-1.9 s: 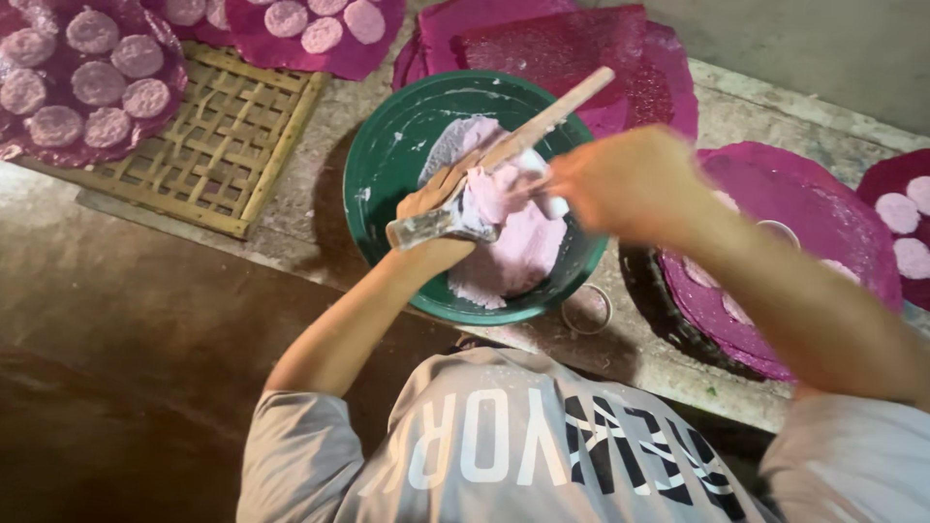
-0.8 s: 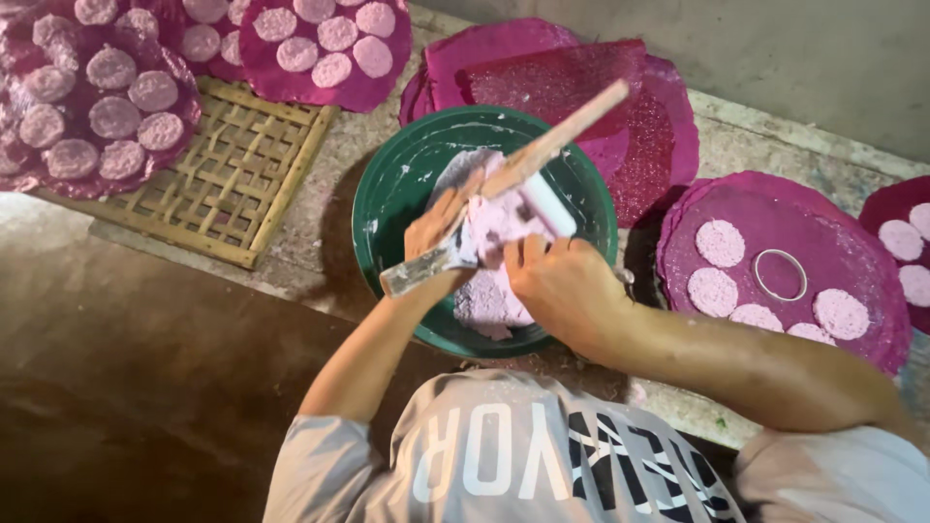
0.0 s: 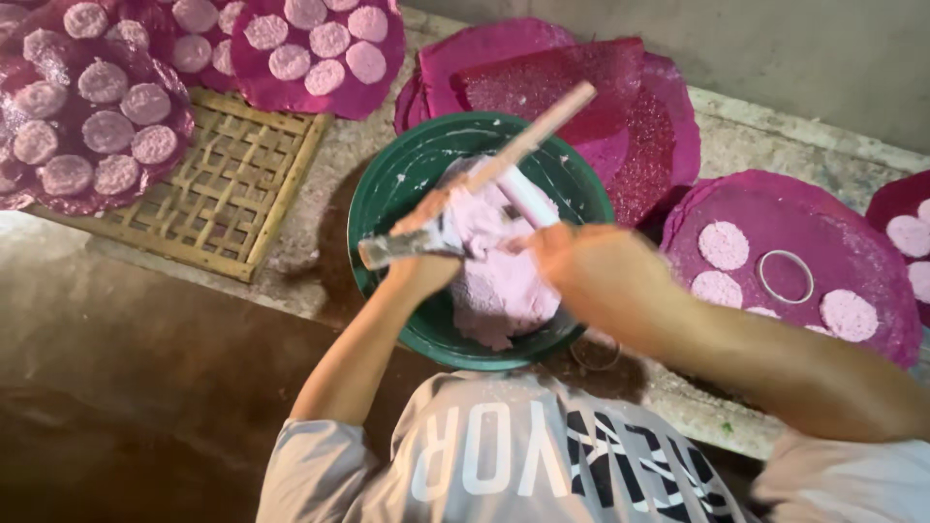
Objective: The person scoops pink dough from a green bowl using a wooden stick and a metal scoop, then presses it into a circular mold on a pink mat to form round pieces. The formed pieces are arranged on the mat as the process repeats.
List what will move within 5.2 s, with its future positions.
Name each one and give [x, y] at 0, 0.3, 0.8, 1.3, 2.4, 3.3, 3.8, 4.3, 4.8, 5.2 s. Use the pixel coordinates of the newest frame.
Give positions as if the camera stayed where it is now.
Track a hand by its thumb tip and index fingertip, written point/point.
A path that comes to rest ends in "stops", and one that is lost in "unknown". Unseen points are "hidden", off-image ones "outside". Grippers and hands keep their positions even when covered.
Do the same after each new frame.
wooden dough press with brass barrel: [448, 225] [437, 207] [449, 187] [416, 163] [820, 414] outside [849, 312] [796, 281] [787, 263] [805, 274]
wooden-handled spatula: [511, 244] [521, 229] [530, 231] [507, 255] [517, 285] stops
left hand: [471, 230]/[465, 180] [450, 189]/[424, 147] [472, 184]/[452, 126] [424, 163]/[394, 115] [800, 443]/[812, 410] [754, 306]/[765, 270] [768, 198]/[783, 205] [697, 197]/[715, 202] [708, 176]/[717, 186] [718, 188]/[731, 196]
right hand: [575, 267]/[559, 249] [527, 245]/[513, 193] [531, 240]/[526, 210] [513, 261]/[502, 234] [870, 467]/outside outside/[919, 377] [927, 330]/[860, 364] [853, 301]/[837, 362] [835, 287]/[827, 331] [857, 293]/[838, 341]

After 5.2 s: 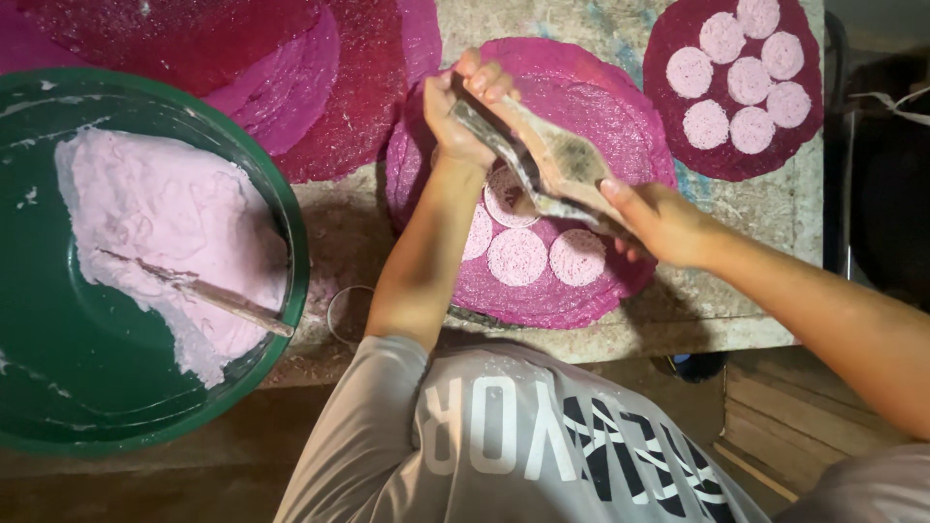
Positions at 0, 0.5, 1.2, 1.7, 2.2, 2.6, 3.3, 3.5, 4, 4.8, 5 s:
wooden dough press with brass barrel: [555, 167] [540, 157] [775, 217] [793, 225] [618, 141] [587, 148] [579, 147] [584, 125] [607, 128] [767, 216] [794, 258]
white ring mold: [513, 198] [513, 198] [541, 187] [587, 141] [559, 172] [559, 172] [559, 172] [559, 172] [559, 172] [572, 159] [538, 112]
left hand: [444, 66]/[460, 76] [431, 39]/[459, 50] [516, 217]/[552, 131] [567, 175]/[597, 86] [498, 22]/[543, 54] [472, 58]/[505, 86] [475, 52]/[506, 76] [478, 32]/[509, 56] [511, 69]/[547, 89] [569, 195]/[579, 87] [543, 164]/[528, 55]
right hand: [603, 182]/[599, 231] [587, 183]/[576, 212] [812, 296]/[739, 225] [814, 305]/[747, 242] [674, 153]/[669, 216] [635, 157]/[646, 206] [629, 152]/[639, 200] [636, 141]/[637, 178] [660, 152]/[645, 194] [768, 280]/[716, 240] [799, 324]/[742, 287]

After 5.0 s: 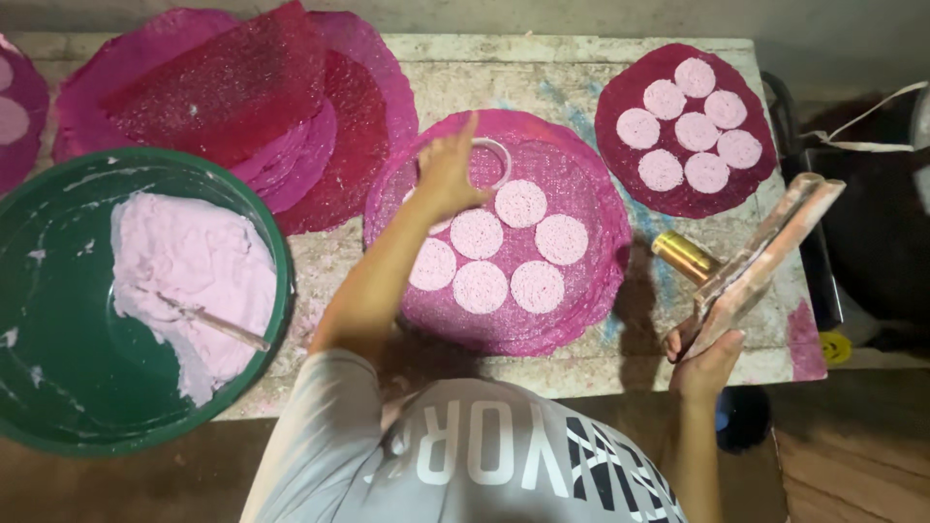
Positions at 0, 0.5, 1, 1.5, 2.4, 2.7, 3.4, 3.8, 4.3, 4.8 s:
wooden dough press with brass barrel: [734, 276] [732, 260] [754, 285] [483, 406] [115, 391] [115, 313] [144, 315] [56, 306] [77, 334] outside
wooden-handled spatula: [212, 321] [212, 321] [212, 321] [212, 321] [316, 290] [300, 294] [266, 302] [196, 308] [194, 320] [207, 313]
left hand: [494, 205]/[474, 123] [513, 233]/[538, 204] [523, 235]/[551, 205] [497, 436]/[540, 383] [84, 430]/[135, 402] [140, 355]/[137, 329] [148, 334]/[125, 263] [94, 320]/[100, 305] [102, 341]/[98, 288] [24, 273]/outside
right hand: [747, 338]/[697, 310] [750, 321]/[687, 299] [761, 352]/[704, 322] [537, 465]/[572, 400] [222, 333]/[199, 317] [239, 361]/[228, 323] [154, 369]/[155, 359] [132, 391]/[85, 359] [107, 394]/[95, 367] [147, 368]/[111, 330]

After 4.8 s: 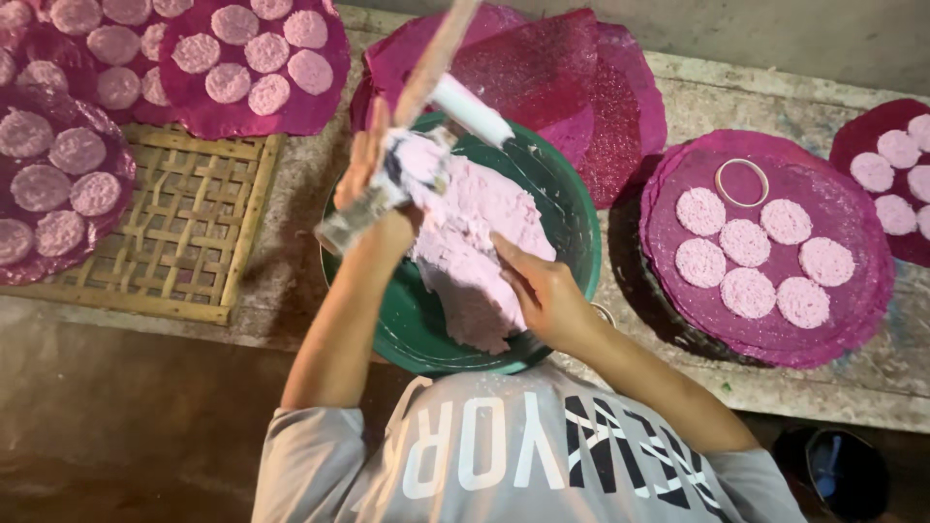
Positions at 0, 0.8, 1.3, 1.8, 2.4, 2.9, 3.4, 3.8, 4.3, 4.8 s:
wooden dough press with brass barrel: [407, 163] [435, 164] [558, 230] [691, 342] [874, 265] [896, 261] [856, 245] [758, 236] [704, 188] [712, 181]
wooden-handled spatula: [487, 250] [507, 230] [446, 243] stops
white ring mold: [741, 183] [741, 183] [741, 183] [741, 183] [741, 183] [741, 183] [685, 210] [708, 197] stops
round magenta mesh mat: [764, 247] [764, 247] [764, 247] [764, 247] [708, 221] [703, 229] [724, 229] stops
stack of round pink mats: [764, 250] [764, 250] [764, 250] [764, 250] [708, 221] [703, 229] [722, 227] stops
left hand: [436, 176]/[406, 123] [451, 161]/[427, 103] [517, 292]/[540, 274] [669, 369]/[686, 345] [679, 146]/[666, 125] [608, 223]/[582, 203] [676, 249]/[678, 237] [661, 128]/[745, 110] [601, 124]/[620, 132] [623, 116]/[634, 125]
right hand: [510, 269]/[496, 232] [519, 243]/[513, 209] [661, 200]/[587, 134] [754, 384]/[772, 357] [901, 354]/[828, 308] [884, 344]/[826, 296] [853, 324]/[801, 288] [815, 255]/[761, 292] [758, 199]/[763, 255] [763, 195]/[751, 221]

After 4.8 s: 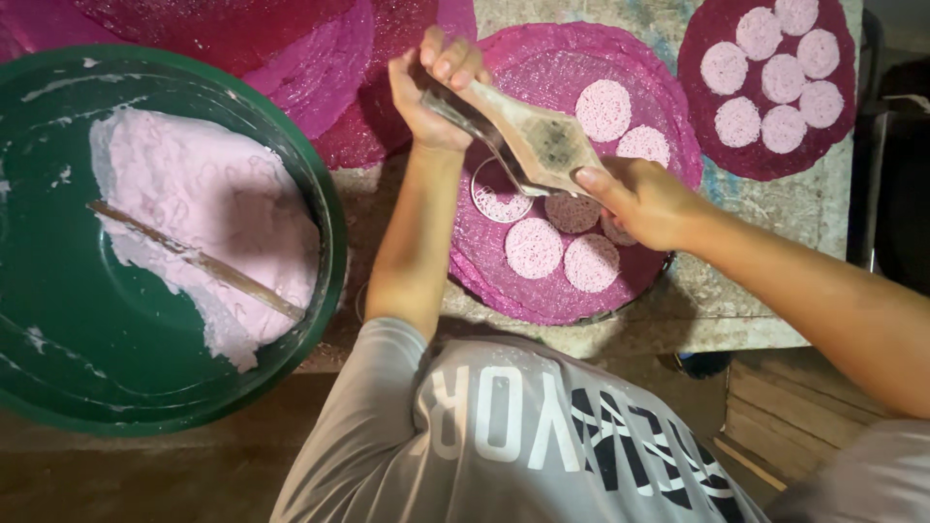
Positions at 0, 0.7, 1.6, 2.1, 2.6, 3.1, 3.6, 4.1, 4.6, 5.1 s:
wooden dough press with brass barrel: [535, 145] [542, 139] [344, 50] [354, 43] [354, 43] [354, 43] [354, 43] [354, 43] [354, 43] [373, 42]
white ring mold: [503, 190] [503, 190] [503, 190] [512, 197] [419, 263] [418, 255] stops
round magenta mesh mat: [567, 177] [567, 177] [567, 177] [567, 177] [567, 177] [581, 185] [604, 184] [855, 195] [839, 199] [809, 211]
left hand: [411, 51]/[427, 67] [423, 35]/[439, 50] [454, 226]/[435, 185] [516, 230]/[486, 141] [427, 268]/[394, 222] [474, 205]/[465, 178] [501, 178]/[491, 178] [765, 110]/[760, 105] [636, 164]/[640, 144] [397, 301]/[374, 278]
right hand: [585, 173]/[584, 189] [591, 163]/[595, 203] [374, 100]/[411, 70] [746, 134]/[756, 119] [700, 222]/[709, 208] [687, 182]/[702, 182] [725, 165]/[723, 157] outside [833, 203]/[851, 182] [432, 94]/[435, 26]

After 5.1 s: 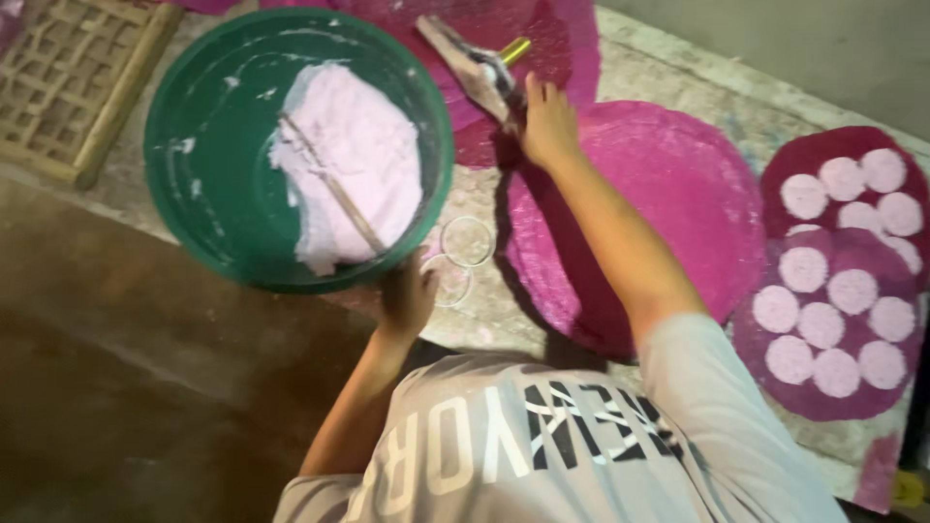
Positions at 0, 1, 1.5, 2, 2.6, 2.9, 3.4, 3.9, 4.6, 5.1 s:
wooden dough press with brass barrel: [482, 76] [750, 213] [635, 231] [621, 231] [606, 230] [633, 202] [526, 412] [360, 389] [130, 187] [162, 193]
white ring mold: [466, 241] [589, 248] [581, 252] stops
left hand: [436, 273]/[424, 247] [579, 228]/[571, 211] [568, 133]/[584, 152] [557, 152]/[562, 169] [550, 150]/[550, 166] [571, 126]/[581, 140] [522, 441]/[565, 374] [314, 337]/[328, 314] [135, 189]/[54, 142] [170, 190]/[144, 168]
right hand: [516, 121]/[534, 71] [752, 281]/[722, 288] [692, 244]/[677, 294] [668, 245]/[673, 282] [654, 242]/[651, 263] [680, 222]/[691, 244] [602, 462]/[620, 373] [429, 449]/[439, 412] [315, 210]/[322, 189] [269, 206]/[276, 204]

